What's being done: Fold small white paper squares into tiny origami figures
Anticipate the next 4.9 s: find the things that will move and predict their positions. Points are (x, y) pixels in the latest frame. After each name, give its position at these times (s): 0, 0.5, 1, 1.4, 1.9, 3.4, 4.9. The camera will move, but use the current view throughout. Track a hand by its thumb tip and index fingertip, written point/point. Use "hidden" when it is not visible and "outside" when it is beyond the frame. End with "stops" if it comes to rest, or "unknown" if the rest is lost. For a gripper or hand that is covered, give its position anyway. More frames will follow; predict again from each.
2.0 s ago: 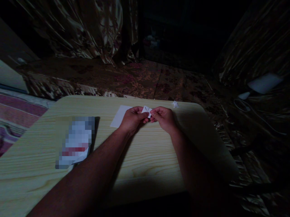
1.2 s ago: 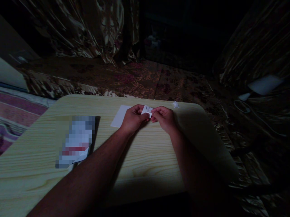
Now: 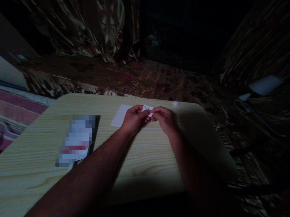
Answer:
left hand: (150, 112)/(149, 111) (151, 114)/(148, 110) (152, 116)/(149, 112) (152, 116)/(149, 112) (152, 116)/(149, 112) (152, 115)/(149, 110) (154, 118)/(151, 111)

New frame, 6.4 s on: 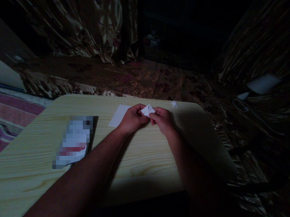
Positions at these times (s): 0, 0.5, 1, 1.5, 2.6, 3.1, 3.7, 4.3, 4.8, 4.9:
folded white origami paper: (148, 110) (147, 109) (147, 109) (149, 109) (149, 111) (149, 115) stops
left hand: (150, 118)/(148, 112) (149, 116)/(146, 113) (149, 115)/(146, 110) (150, 116)/(148, 112) (152, 118)/(150, 112) (148, 113)/(148, 109) stops

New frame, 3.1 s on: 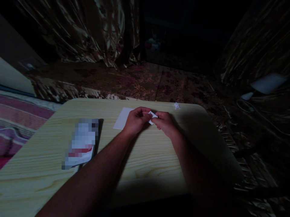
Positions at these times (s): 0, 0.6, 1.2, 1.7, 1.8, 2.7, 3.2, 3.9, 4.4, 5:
folded white origami paper: (152, 117) (152, 120) (152, 118) (152, 118) (152, 118) (151, 113) (149, 116) (150, 118) (149, 121) (149, 128)
left hand: (152, 115)/(151, 112) (153, 116)/(151, 113) (151, 115)/(150, 113) (150, 115)/(150, 113) (151, 115)/(151, 112) (153, 116)/(150, 116) (151, 116)/(148, 117) (151, 117)/(150, 112) (150, 117)/(150, 114) (151, 125)/(152, 120)
right hand: (152, 120)/(153, 121) (154, 116)/(154, 117) (154, 114)/(155, 116) (154, 114)/(155, 115) (154, 113)/(155, 115) (155, 112)/(156, 113) (155, 114)/(156, 111) (153, 116)/(152, 113) (152, 119)/(152, 116) (152, 124)/(152, 122)

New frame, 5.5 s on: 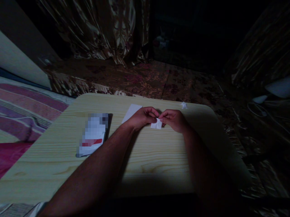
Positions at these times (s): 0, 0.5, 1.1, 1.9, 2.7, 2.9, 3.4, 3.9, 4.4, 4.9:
left hand: (157, 122)/(158, 116) (158, 120)/(157, 120) (157, 122)/(156, 122) (159, 125)/(158, 125) stops

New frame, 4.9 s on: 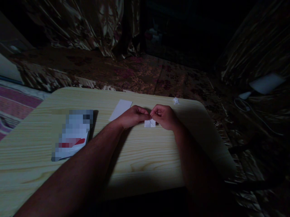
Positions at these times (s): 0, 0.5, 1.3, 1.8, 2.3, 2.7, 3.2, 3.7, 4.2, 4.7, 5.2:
folded white origami paper: (150, 123) (151, 124) (152, 118) (152, 120) (151, 117) (150, 112) (149, 108) (151, 106) stops
left hand: (151, 119)/(149, 121) (151, 120)/(149, 122) (152, 116)/(148, 118) (152, 118)/(150, 119) (153, 118)/(150, 117) (151, 114)/(149, 113) (150, 110)/(148, 101) (150, 110)/(146, 111) (152, 112)/(149, 113) stops
right hand: (152, 116)/(151, 115) (151, 117)/(151, 116) (153, 113)/(153, 110) (153, 114)/(153, 110) (153, 112)/(154, 110) (154, 110)/(155, 105) (152, 113)/(153, 111) (152, 113)/(154, 113) (152, 111)/(156, 113) (152, 112)/(151, 112) (151, 111)/(152, 112)

